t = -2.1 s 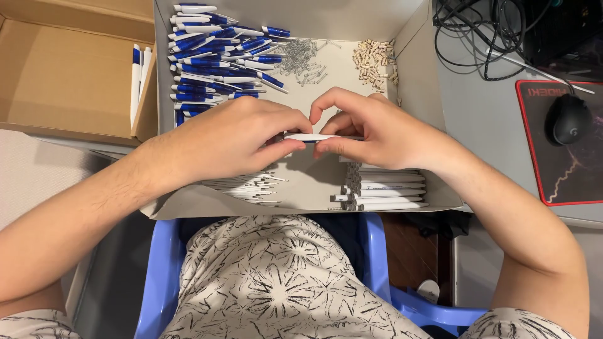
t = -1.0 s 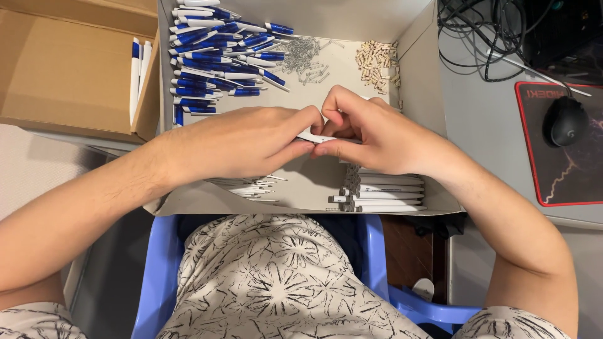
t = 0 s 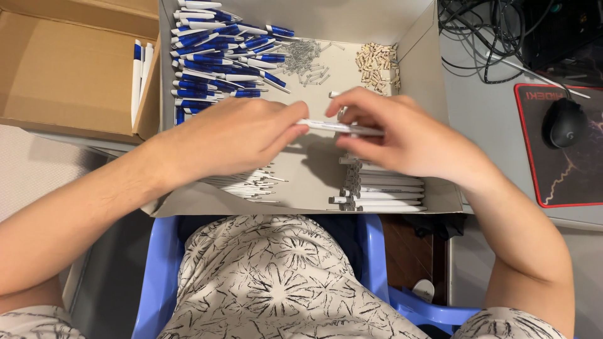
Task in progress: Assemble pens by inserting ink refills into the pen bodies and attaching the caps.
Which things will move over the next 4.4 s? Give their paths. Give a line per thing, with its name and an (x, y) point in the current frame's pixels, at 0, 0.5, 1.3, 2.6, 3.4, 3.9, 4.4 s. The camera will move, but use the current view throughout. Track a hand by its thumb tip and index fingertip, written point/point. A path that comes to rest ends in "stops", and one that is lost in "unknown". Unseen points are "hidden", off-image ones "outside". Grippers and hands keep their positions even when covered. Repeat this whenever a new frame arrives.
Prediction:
white pen with blue cap: (325, 126) (310, 132) (315, 130) (317, 129) stops
left hand: (306, 132)/(290, 136) (308, 142)/(296, 139) (304, 136)/(285, 142) (303, 142)/(298, 128) (305, 143)/(299, 136) (303, 130)/(293, 132) (274, 140)/(286, 124)
right hand: (340, 146)/(327, 121) (354, 137)/(343, 132) (356, 136)/(344, 127) (356, 133)/(352, 138) (353, 135)/(353, 139) (354, 139)/(353, 136) (364, 130)/(361, 145)

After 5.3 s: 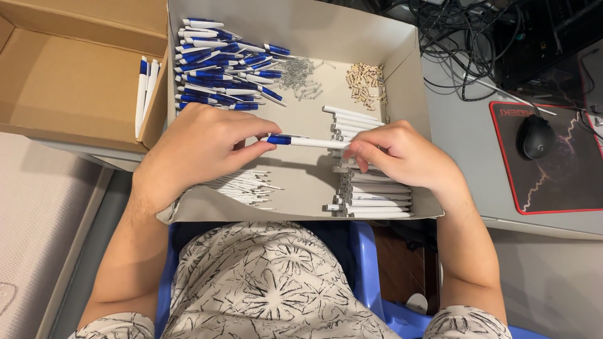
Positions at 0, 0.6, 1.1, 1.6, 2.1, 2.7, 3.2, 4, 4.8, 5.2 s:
white pen with blue cap: (316, 142) (316, 143) (317, 141) (316, 144) (318, 146) (317, 147) (316, 149) (42, 40) (139, 98) (141, 100)
left hand: (271, 142)/(274, 137) (270, 143)/(273, 138) (270, 143)/(274, 138) (270, 144)/(275, 140) (271, 147)/(274, 141) (273, 145)/(275, 137) (272, 148)/(277, 140) outside/(24, 46) (152, 69)/(131, 75) (173, 64)/(177, 66)
right hand: (354, 145)/(354, 166) (352, 144)/(354, 167) (350, 148)/(348, 149) (349, 152)/(343, 145) (353, 145)/(351, 161) (348, 157)/(355, 171) (350, 157)/(357, 175) (346, 171)/(342, 173) (347, 172)/(342, 176) (348, 168)/(346, 174)

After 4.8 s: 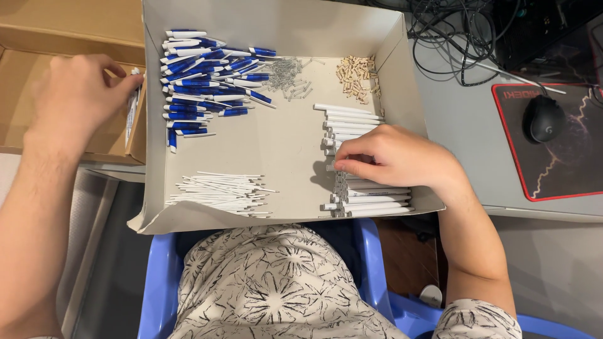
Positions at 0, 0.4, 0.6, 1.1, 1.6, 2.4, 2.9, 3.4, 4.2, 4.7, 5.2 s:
thin white ink refill: hidden hidden hidden hidden hidden (248, 154) (253, 143) (253, 143) (253, 145) (265, 146) (263, 140)
small metal spring: hidden hidden hidden hidden hidden hidden (300, 119) (296, 124) (289, 133) (282, 144) (292, 132)
left hand: (141, 76)/(122, 83) (155, 70)/(159, 71) (217, 141)/(204, 151) (218, 171)/(211, 175) (210, 165)/(203, 176) (243, 157)/(239, 156) (247, 150)/(244, 143) (243, 151)/(244, 143) (250, 149)/(253, 144) (259, 148)/(257, 154) (262, 143)/(262, 145)
right hand: (340, 166)/(336, 170) (341, 162)/(340, 168) (348, 144)/(349, 149) (328, 87)/(328, 89) (319, 91)/(319, 90) (326, 84)/(327, 82) (312, 113)/(315, 116) (308, 118)/(312, 121) (297, 129)/(301, 129) (291, 141)/(295, 143) (292, 112)/(303, 128)

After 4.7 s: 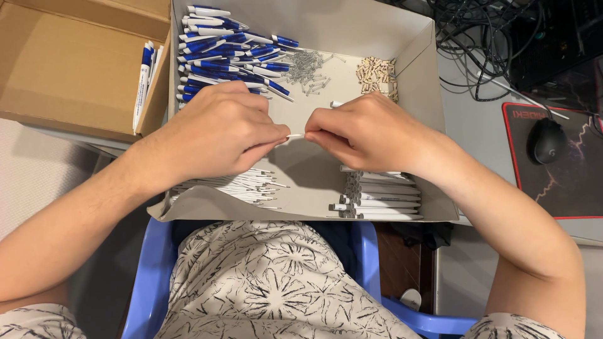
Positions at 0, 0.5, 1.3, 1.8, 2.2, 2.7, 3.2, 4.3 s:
thin white ink refill: (285, 137) (284, 131) (281, 135) (279, 129) (280, 125) (297, 128) hidden hidden
small metal spring: (303, 137) (314, 126) (313, 132) (312, 125) (313, 121) hidden hidden hidden
white pen barrel: (339, 105) (346, 105) (353, 105) (365, 90) (370, 120) (353, 131) (326, 130) (293, 143)
left hand: (280, 138)/(276, 144) (283, 134)/(282, 135) (282, 136)/(279, 138) (279, 131)/(274, 136) (281, 126)/(279, 131) (287, 129)/(288, 129) (280, 125)/(294, 101) (298, 148)/(303, 143)
right hand: (314, 135)/(317, 137) (323, 106)/(328, 123) (363, 102)/(356, 110) (366, 98)/(364, 90) (373, 128)/(371, 121) (352, 137)/(349, 130) (330, 137)/(322, 129) (374, 69)/(373, 69)

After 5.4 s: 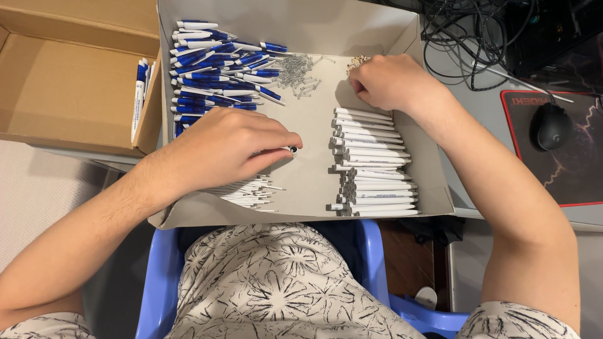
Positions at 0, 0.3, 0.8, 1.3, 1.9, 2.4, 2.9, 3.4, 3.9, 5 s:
small beige click plunger: hidden hidden hidden (295, 146) hidden hidden hidden (292, 144) hidden (296, 127)
left hand: (288, 153)/(297, 148) (287, 152)/(296, 148) (288, 148)/(296, 146) (283, 148)/(278, 152) (286, 148)/(280, 151) (285, 148)/(281, 151) (283, 145)/(276, 151) (288, 147)/(278, 151) (221, 108)/(209, 115) (200, 134)/(199, 125)
right hand: (371, 89)/(368, 97) (366, 86)/(365, 94) (345, 86)/(341, 84) (301, 147)/(295, 146) (298, 151)/(294, 150) (297, 149)/(292, 150) (294, 146)/(291, 143) (298, 147)/(292, 144) (299, 137)/(296, 133) (304, 132)/(302, 132)

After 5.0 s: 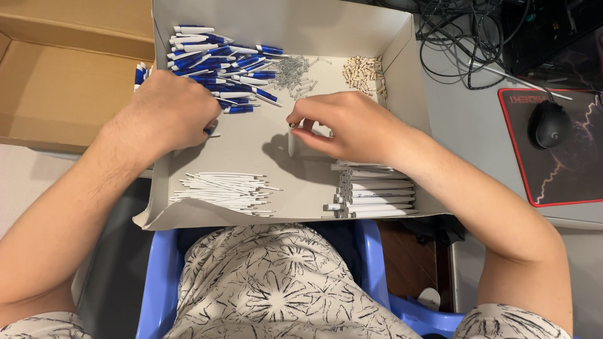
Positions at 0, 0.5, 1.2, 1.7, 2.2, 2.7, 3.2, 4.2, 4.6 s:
white pen barrel: (292, 141) (290, 143) (292, 139) (293, 128) (298, 126) (328, 115) (326, 126) (326, 138) (323, 144)
small beige click plunger: (291, 125) (289, 133) (280, 134) hidden hidden hidden hidden hidden hidden
blue pen cap with white clip: (207, 131) (234, 116) (259, 124) (265, 122) (283, 126) (276, 109) (277, 128) (276, 141) (276, 145)
left hand: (198, 134)/(197, 126) (236, 122)/(231, 117) (260, 128)/(262, 121) (271, 131)/(271, 120) (298, 138)/(292, 125) (279, 119)/(285, 111) (296, 137)/(303, 121) (290, 145)/(293, 142) (291, 149)/(294, 142)
right hand: (300, 130)/(297, 130) (295, 144)/(287, 138) (293, 143)/(281, 137) (296, 131)/(278, 122) (307, 128)/(315, 118) (344, 123)/(332, 115) (345, 123)/(340, 137) (341, 137)/(332, 143) (339, 138)/(342, 162)

